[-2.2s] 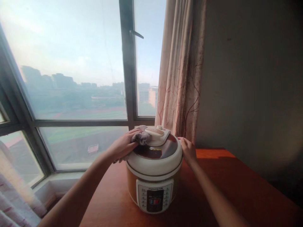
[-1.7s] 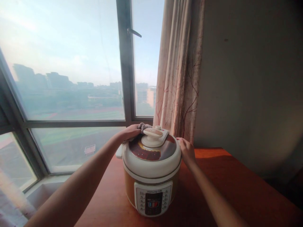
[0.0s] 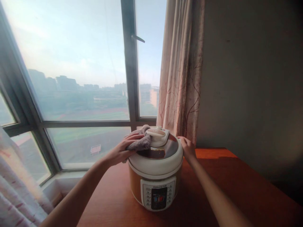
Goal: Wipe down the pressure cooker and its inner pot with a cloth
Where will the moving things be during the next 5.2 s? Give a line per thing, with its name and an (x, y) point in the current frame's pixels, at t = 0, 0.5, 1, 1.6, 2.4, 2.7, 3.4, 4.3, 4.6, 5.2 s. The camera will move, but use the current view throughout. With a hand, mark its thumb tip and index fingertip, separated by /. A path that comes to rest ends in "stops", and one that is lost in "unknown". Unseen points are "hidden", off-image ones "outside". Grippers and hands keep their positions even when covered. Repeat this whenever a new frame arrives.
gray-brown folded cloth: (139, 141) (139, 144) (139, 130) (147, 127) (136, 161) (153, 174) (138, 135) (143, 160) (164, 164) (169, 170)
left hand: (138, 149)/(146, 140) (139, 153)/(144, 139) (146, 130)/(145, 133) (151, 128)/(150, 131) (146, 176)/(148, 154) (158, 199)/(171, 174) (141, 137)/(144, 132) (156, 174)/(158, 152) (185, 187)/(187, 163) (191, 207)/(191, 174)
right hand: (182, 138)/(176, 139) (182, 138)/(176, 139) (182, 138)/(176, 139) (182, 137)/(176, 139) (182, 137)/(176, 139) (181, 137)/(176, 139) (183, 138)/(177, 139) (183, 138)/(177, 139) (183, 138)/(177, 139) (193, 176)/(191, 163)

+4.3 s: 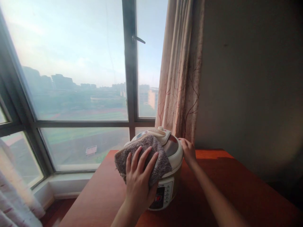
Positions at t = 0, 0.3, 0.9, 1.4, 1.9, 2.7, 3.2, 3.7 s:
gray-brown folded cloth: (143, 161) (164, 165) (169, 172) (167, 173) (168, 161) (186, 146) (185, 174) (182, 154)
left hand: (156, 175)/(159, 153) (185, 189)/(187, 164) (191, 209)/(192, 175) (129, 151)/(134, 145) (132, 146)/(134, 145) (130, 147)/(130, 141) stops
right hand: (182, 139)/(177, 140) (182, 139)/(177, 141) (194, 177)/(191, 164) (161, 185)/(175, 163) (153, 173)/(162, 152) (180, 137)/(179, 140) (179, 179)/(185, 169) (182, 156)/(188, 143)

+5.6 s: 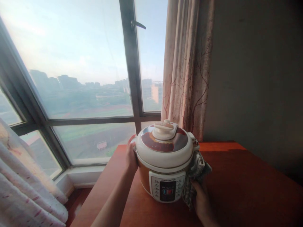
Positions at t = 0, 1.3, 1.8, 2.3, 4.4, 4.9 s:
gray-brown folded cloth: (196, 174) hidden (195, 172) (186, 166) hidden (191, 172)
left hand: (136, 142)/(135, 136) (142, 136)/(143, 130) (141, 135)/(142, 130) (138, 138)/(138, 133) (134, 144)/(134, 137) (135, 144)/(134, 138)

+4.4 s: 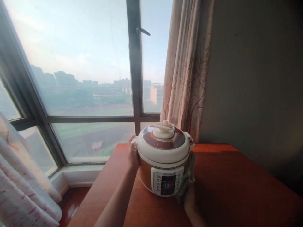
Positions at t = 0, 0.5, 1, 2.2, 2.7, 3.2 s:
gray-brown folded cloth: hidden (188, 169) (184, 162) (181, 186) (178, 176) (175, 179)

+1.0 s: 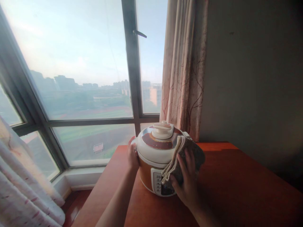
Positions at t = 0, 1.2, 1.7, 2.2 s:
gray-brown folded cloth: (183, 161) (181, 186) (178, 176) (175, 179)
right hand: (171, 173)/(177, 155) (178, 192)/(189, 177) (178, 177)/(185, 165) (175, 178)/(185, 167)

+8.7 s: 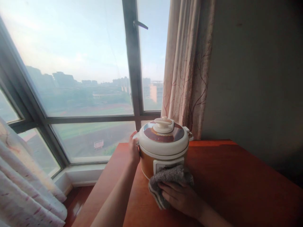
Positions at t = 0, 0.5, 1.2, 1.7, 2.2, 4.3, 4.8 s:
gray-brown folded cloth: (169, 182) (172, 153) (163, 182) (172, 161) (153, 159) (133, 181) hidden
right hand: (169, 196)/(163, 194) (170, 164)/(167, 153) (154, 199)/(150, 192) (173, 171)/(167, 160) (142, 171)/(139, 161) (151, 151)/(147, 144) (183, 125)/(181, 125)

